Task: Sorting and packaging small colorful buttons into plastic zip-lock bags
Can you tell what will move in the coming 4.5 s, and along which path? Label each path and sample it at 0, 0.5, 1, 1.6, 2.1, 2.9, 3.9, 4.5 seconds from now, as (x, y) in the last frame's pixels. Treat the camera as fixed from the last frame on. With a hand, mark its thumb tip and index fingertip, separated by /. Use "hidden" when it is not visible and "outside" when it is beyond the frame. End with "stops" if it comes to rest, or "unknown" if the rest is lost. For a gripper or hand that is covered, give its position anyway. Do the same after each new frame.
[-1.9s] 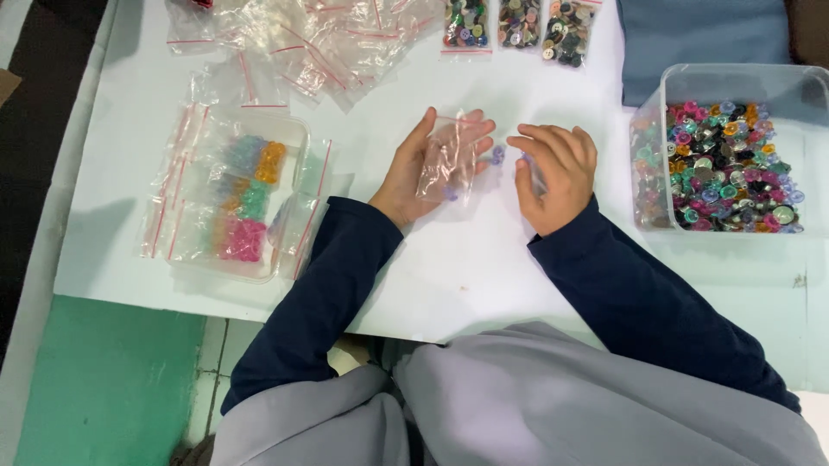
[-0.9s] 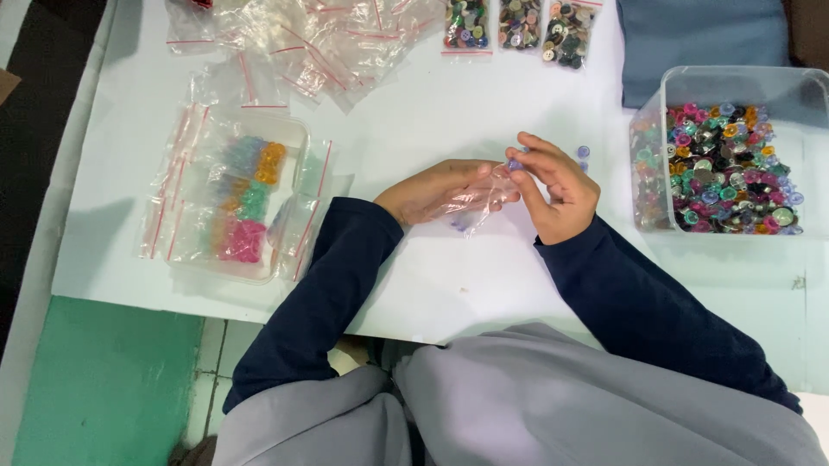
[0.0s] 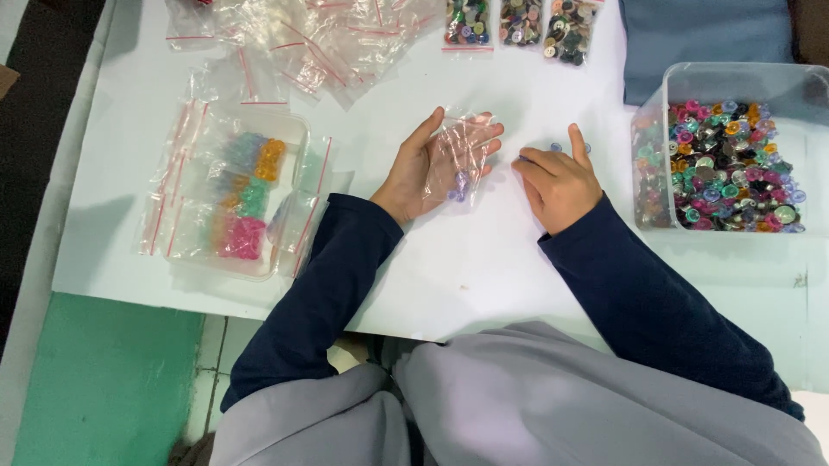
clear zip-lock bag with purple buttons: (459, 163) (490, 194) (499, 176) (487, 162) (500, 187) (485, 160) (489, 163) (551, 118)
translucent purple button: (522, 158) (560, 142) hidden hidden hidden hidden hidden hidden
translucent purple button: (556, 148) (556, 148) (556, 148) (535, 161) hidden hidden hidden hidden
translucent purple button: (587, 148) (587, 148) (587, 148) hidden hidden (564, 155) hidden hidden
left hand: (440, 109)/(488, 118) (497, 147)/(536, 163) (496, 122)/(535, 139) (468, 112)/(513, 116) (516, 147)/(540, 147) (472, 111)/(517, 117) (464, 109)/(516, 120) (511, 144)/(524, 139)
right hand: (524, 167)/(517, 166) (550, 148)/(569, 132) (574, 138)/(569, 119) (539, 162)/(538, 157) (536, 155)/(532, 149) (569, 155)/(564, 150) (531, 161)/(538, 141) (547, 141)/(552, 136)

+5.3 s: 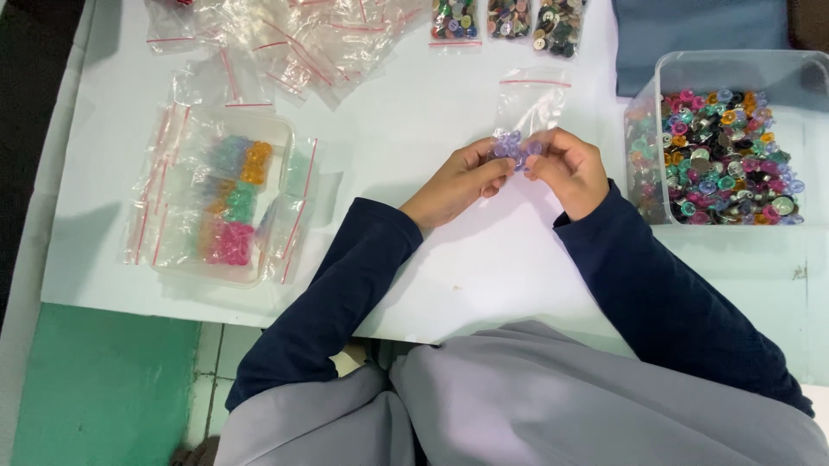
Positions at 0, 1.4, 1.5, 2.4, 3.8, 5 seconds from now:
clear zip-lock bag with purple buttons: (528, 119) (546, 118) (545, 117) (531, 127) (537, 135) (518, 141)
left hand: (511, 165)/(513, 164) (520, 166)/(518, 167) (519, 166)/(517, 167) (526, 180)/(519, 175) (534, 184)/(526, 185) (527, 189)/(510, 190)

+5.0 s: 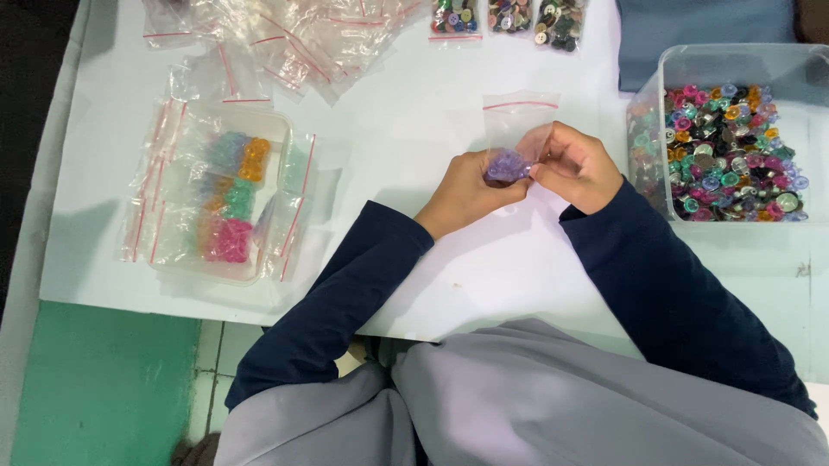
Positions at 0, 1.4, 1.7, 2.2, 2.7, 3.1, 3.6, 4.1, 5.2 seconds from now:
clear zip-lock bag with purple buttons: (518, 137) (535, 138) (534, 137) (548, 120) (546, 123) (550, 129) (541, 111) (547, 124) (550, 139)
left hand: (527, 186)/(510, 186) (536, 177)/(531, 160) (528, 176)/(520, 152) (520, 155)/(520, 150) (517, 155)/(519, 147) (521, 158)/(523, 150) (512, 148)/(516, 144) (520, 158)/(517, 148) (517, 158)/(518, 148)
right hand: (531, 166)/(527, 155) (541, 151)/(539, 136) (538, 154)/(538, 126) (543, 148)/(544, 120) (537, 163)/(544, 137) (524, 164)/(529, 135) (541, 147)/(542, 121) (533, 153)/(535, 130) (528, 153)/(527, 144)

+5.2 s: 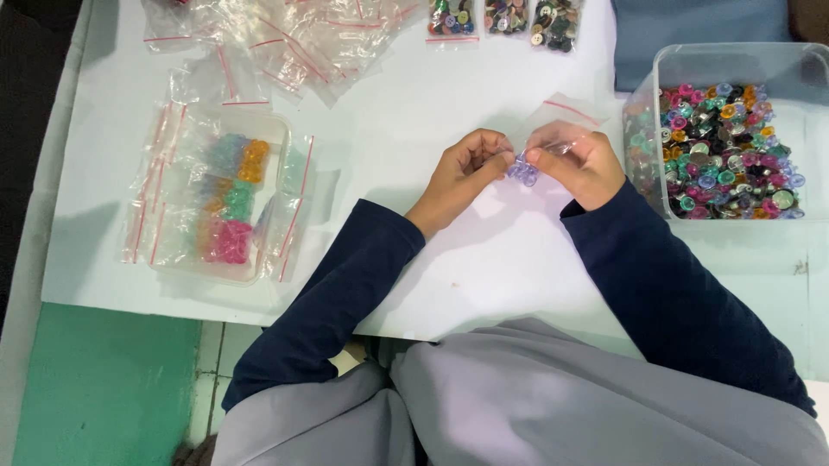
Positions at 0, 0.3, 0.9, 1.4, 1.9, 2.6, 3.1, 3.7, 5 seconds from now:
clear zip-lock bag with purple buttons: (547, 141) (541, 138) (533, 132) (525, 141) (532, 143) (529, 135) (529, 131) (533, 135) (507, 179)
left hand: (513, 160)/(515, 150) (527, 175)/(524, 163) (529, 174)/(525, 165) (525, 176)/(525, 163) (528, 177)/(527, 168) (531, 177)/(526, 167) (528, 176)/(523, 168) (516, 151)/(519, 145) (490, 141)/(507, 155)
right hand: (525, 154)/(524, 146) (527, 149)/(526, 142) (536, 151)/(533, 135) (534, 161)/(538, 139) (530, 159)/(537, 133) (534, 157)/(542, 132) (529, 155)/(533, 122) (533, 154)/(541, 127) (527, 141)/(520, 171)

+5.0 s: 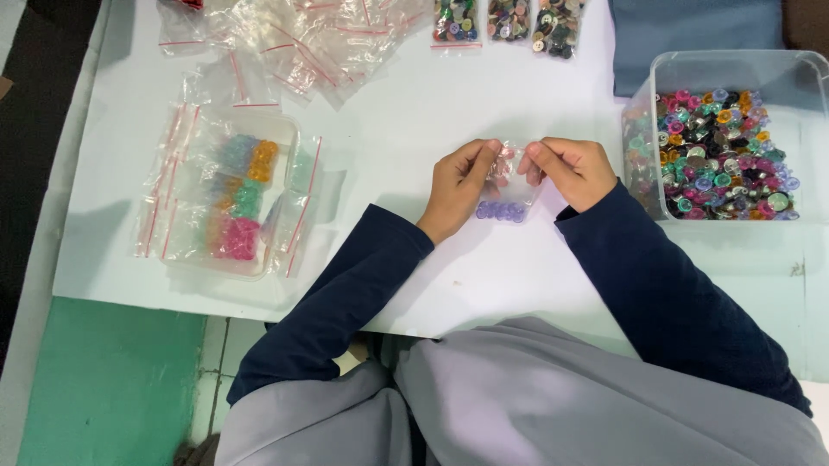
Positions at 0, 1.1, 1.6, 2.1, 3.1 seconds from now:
clear zip-lock bag with purple buttons: (509, 181) (485, 204) (291, 164) (194, 189) (218, 180)
left hand: (493, 143)/(509, 158) (464, 177)/(471, 216) (231, 176)/(256, 179) (170, 223)/(167, 230) (259, 225)/(235, 218)
right hand: (528, 144)/(522, 173) (512, 169)/(499, 188) (328, 197)/(335, 172) (250, 193)/(228, 164) (274, 187)/(274, 177)

